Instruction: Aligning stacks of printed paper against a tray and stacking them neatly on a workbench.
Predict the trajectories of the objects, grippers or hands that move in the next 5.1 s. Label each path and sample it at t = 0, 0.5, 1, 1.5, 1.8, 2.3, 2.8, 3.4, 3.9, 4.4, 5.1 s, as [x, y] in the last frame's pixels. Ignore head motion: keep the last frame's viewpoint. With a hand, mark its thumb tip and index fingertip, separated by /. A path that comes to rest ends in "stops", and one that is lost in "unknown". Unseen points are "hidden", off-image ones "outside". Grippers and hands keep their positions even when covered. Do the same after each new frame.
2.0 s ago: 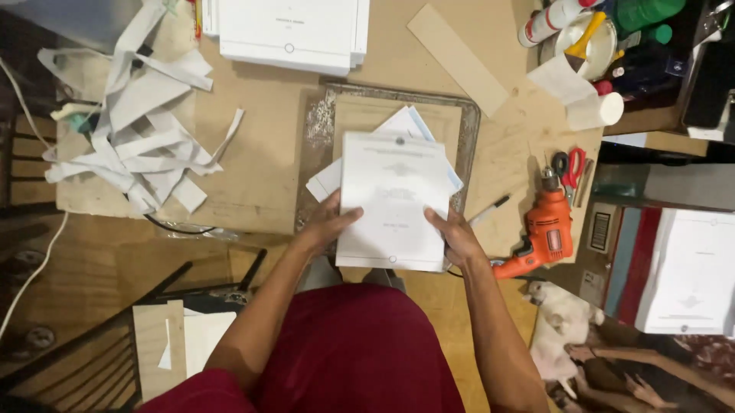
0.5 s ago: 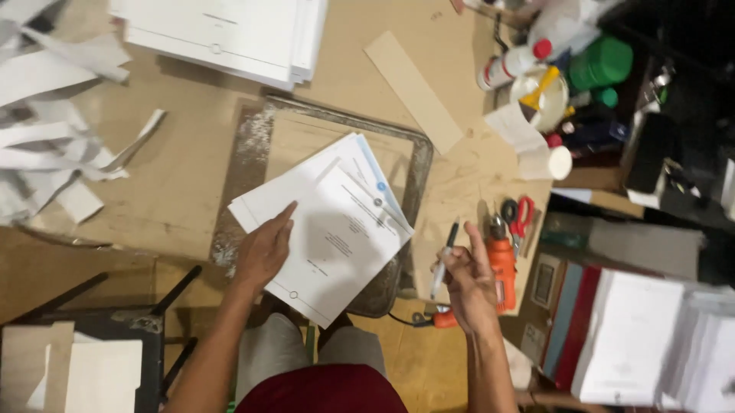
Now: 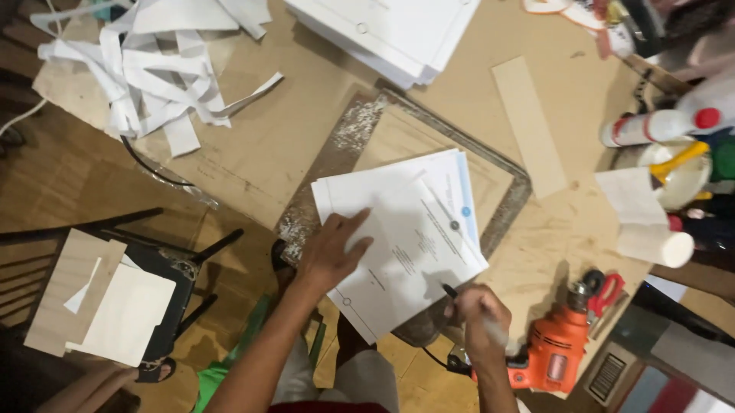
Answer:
stack of printed pages with dark seal: [402, 255] [403, 261] [403, 261] [403, 261] [403, 261] [403, 261] [403, 261] [400, 256] [447, 318] [451, 310] [396, 256]
ballpoint pen with black grip: [477, 313] [446, 210] [430, 196] [430, 193] [429, 194] [429, 193] [452, 196] [474, 196] hidden hidden [516, 283]
left hand: [367, 235]/[364, 209] [361, 234]/[360, 215] [363, 239]/[376, 211] [364, 238]/[375, 208] [363, 237]/[374, 208] [363, 239]/[374, 209] [362, 238]/[375, 210] [365, 244]/[362, 213] [387, 304]/[412, 284] [407, 296]/[419, 276] [395, 200]/[405, 183]
right hand: [466, 292]/[456, 305] [425, 199]/[424, 197] [407, 191]/[409, 190] [406, 189]/[406, 189] [406, 190]/[405, 189] [407, 189]/[406, 188] [430, 188]/[430, 188] [467, 190]/[454, 192] [506, 305]/[516, 307] unknown

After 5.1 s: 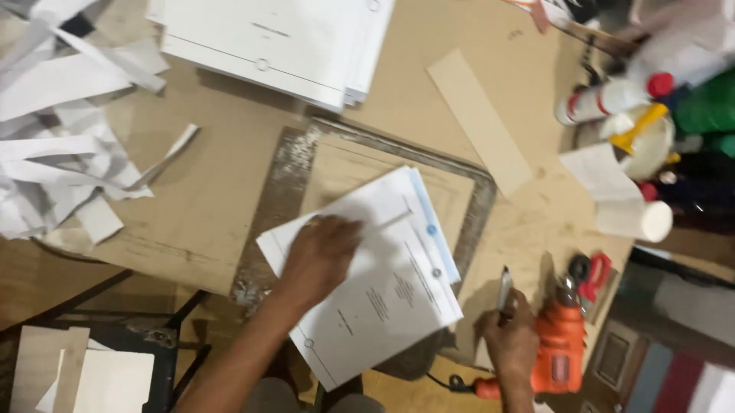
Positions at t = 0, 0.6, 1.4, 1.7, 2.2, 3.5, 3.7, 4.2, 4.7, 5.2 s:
stack of printed pages with dark seal: [370, 298] [370, 298] [370, 298] [374, 309] [373, 313] [372, 250] [367, 255] [366, 273] stops
stack of printed pages with blue header: [365, 218] [365, 218] [365, 218] [365, 218] [352, 224] hidden hidden hidden hidden hidden
ballpoint pen with black grip: [503, 294] [454, 251] [489, 285] [498, 288] stops
left hand: [352, 244]/[360, 223] [375, 205]/[365, 178] [323, 304]/[297, 261] [318, 325]/[292, 276] [321, 354]/[309, 331] [317, 318]/[293, 297] [314, 326]/[294, 302] [310, 340]/[301, 310] [312, 350]/[288, 315] [316, 355]/[287, 317]
right hand: [495, 313]/[514, 290] [437, 235]/[435, 237] [481, 321]/[486, 309] [450, 313]/[465, 297] [446, 331]/[450, 309] [427, 246]/[454, 226] [416, 244]/[443, 231] [406, 272]/[417, 250] [420, 271]/[422, 248] [419, 272]/[424, 242]

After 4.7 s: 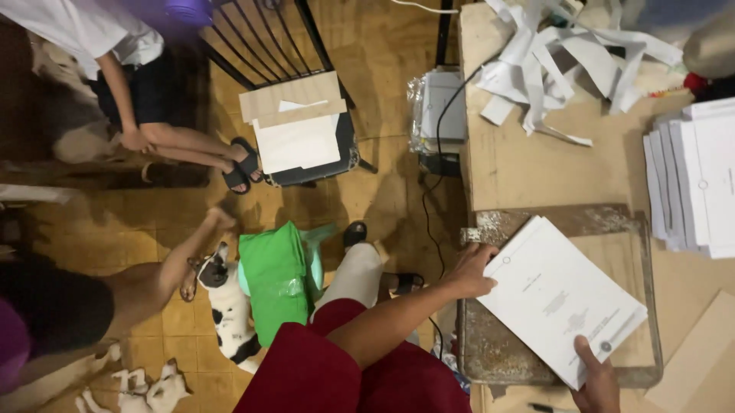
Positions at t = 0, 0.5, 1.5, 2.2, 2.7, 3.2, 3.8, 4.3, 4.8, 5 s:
stack of printed pages with dark seal: [559, 299] [559, 301] [557, 298] [540, 327] [590, 346] [643, 344] [683, 350] [673, 344] [674, 340] [672, 333]
left hand: [494, 282]/[497, 254] [493, 286]/[497, 254] [492, 284]/[497, 251] [502, 279]/[495, 264] [570, 281]/[563, 264] [617, 297]/[681, 255] [675, 292]/[701, 273] [686, 266]/[693, 267] [666, 293]/[675, 277] [656, 294]/[682, 268]
right hand: [579, 337]/[580, 332] [580, 337]/[587, 331] [578, 332]/[588, 322] [553, 379]/[554, 369] [552, 382]/[562, 390] [635, 400]/outside [650, 401]/[661, 404] [635, 388]/[667, 410] [653, 391]/[667, 401] [668, 392]/[686, 406]

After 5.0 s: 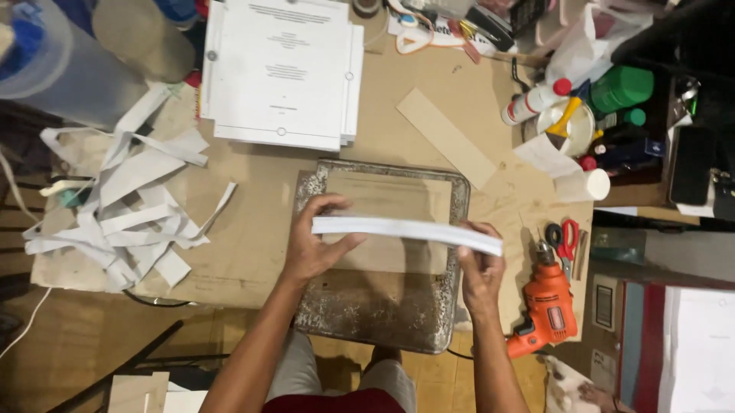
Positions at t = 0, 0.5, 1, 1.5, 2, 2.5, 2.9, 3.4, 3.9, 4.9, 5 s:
stack of printed pages with dark seal: [407, 231] [411, 228] [404, 230] [397, 276] [450, 213] [440, 224] [430, 220] [423, 213] [426, 212] [409, 214] [407, 211]
left hand: [368, 236]/[348, 205] [355, 228]/[349, 210] [353, 226]/[336, 201] [366, 275]/[360, 257] [392, 217]/[380, 196] [389, 223]/[376, 205] [409, 234]/[412, 177] [416, 202]/[422, 179] [356, 212]/[349, 195] [351, 223]/[345, 212] [348, 225]/[343, 210]
right hand: [461, 242]/[475, 228] [458, 249]/[467, 229] [410, 244]/[411, 226] [431, 275]/[435, 282] [456, 232]/[461, 219] [447, 233]/[452, 222] [420, 237]/[425, 227] [469, 246]/[485, 234] [466, 233]/[477, 227] [406, 233]/[410, 189] [406, 225]/[403, 206]

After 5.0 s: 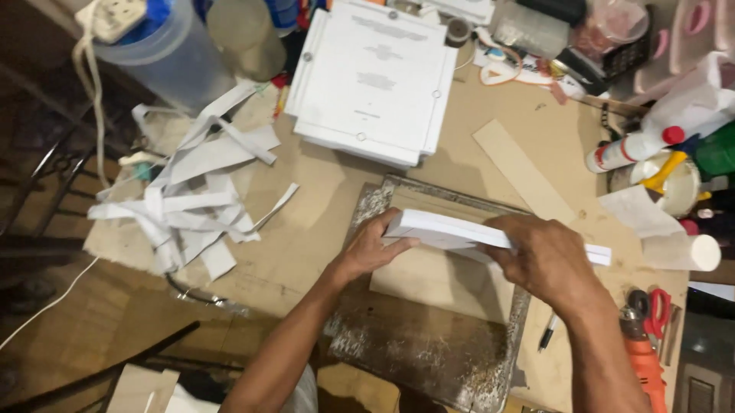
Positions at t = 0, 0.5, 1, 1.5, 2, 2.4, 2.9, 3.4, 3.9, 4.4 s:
stack of printed pages with dark seal: [488, 236] [564, 229] [521, 235] [515, 233] [507, 224] [539, 228] [497, 221] [504, 236] [489, 223] [531, 218]
left hand: [416, 241]/[410, 225] [467, 230]/[474, 198] [440, 229]/[437, 201] [436, 225]/[435, 201] [532, 249]/[536, 231] [505, 198]/[505, 172] [431, 208]/[422, 189] [425, 220]/[419, 199] [419, 221]/[411, 208] [464, 219]/[463, 184]
right hand: [488, 251]/[485, 229] [561, 268]/[598, 239] [517, 254]/[551, 225] [498, 264]/[513, 249] [494, 247]/[497, 239] [605, 285]/[612, 250] [538, 255]/[546, 244] [529, 261]/[534, 252] [515, 245]/[527, 191] [541, 242]/[553, 221]

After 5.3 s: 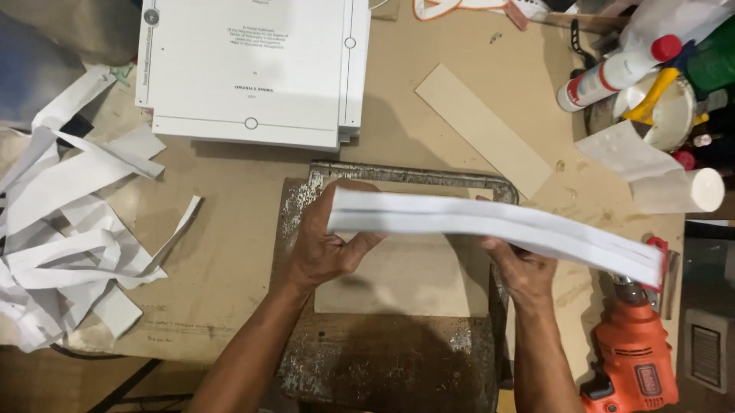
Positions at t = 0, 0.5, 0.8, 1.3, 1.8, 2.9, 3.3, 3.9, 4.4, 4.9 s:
stack of printed pages with dark seal: [494, 228] [540, 212] [403, 309] [421, 304] [428, 305] [425, 306] [421, 302] [420, 297] [404, 298] [399, 295]
left hand: [382, 229]/[371, 196] [424, 226]/[408, 185] [410, 278]/[409, 248] [450, 285]/[437, 256] [439, 282]/[436, 256] [444, 293]/[442, 270] [438, 285]/[438, 260] [430, 279]/[430, 261] [329, 244]/[325, 210] [321, 270]/[309, 260]
right hand: [483, 241]/[493, 225] [500, 267]/[549, 263] [408, 359]/[384, 362] [394, 376]/[389, 356] [386, 403]/[403, 392] [376, 346]/[422, 324] [400, 336]/[451, 309] [393, 335]/[445, 312] [392, 333]/[440, 305] [391, 335]/[440, 308]

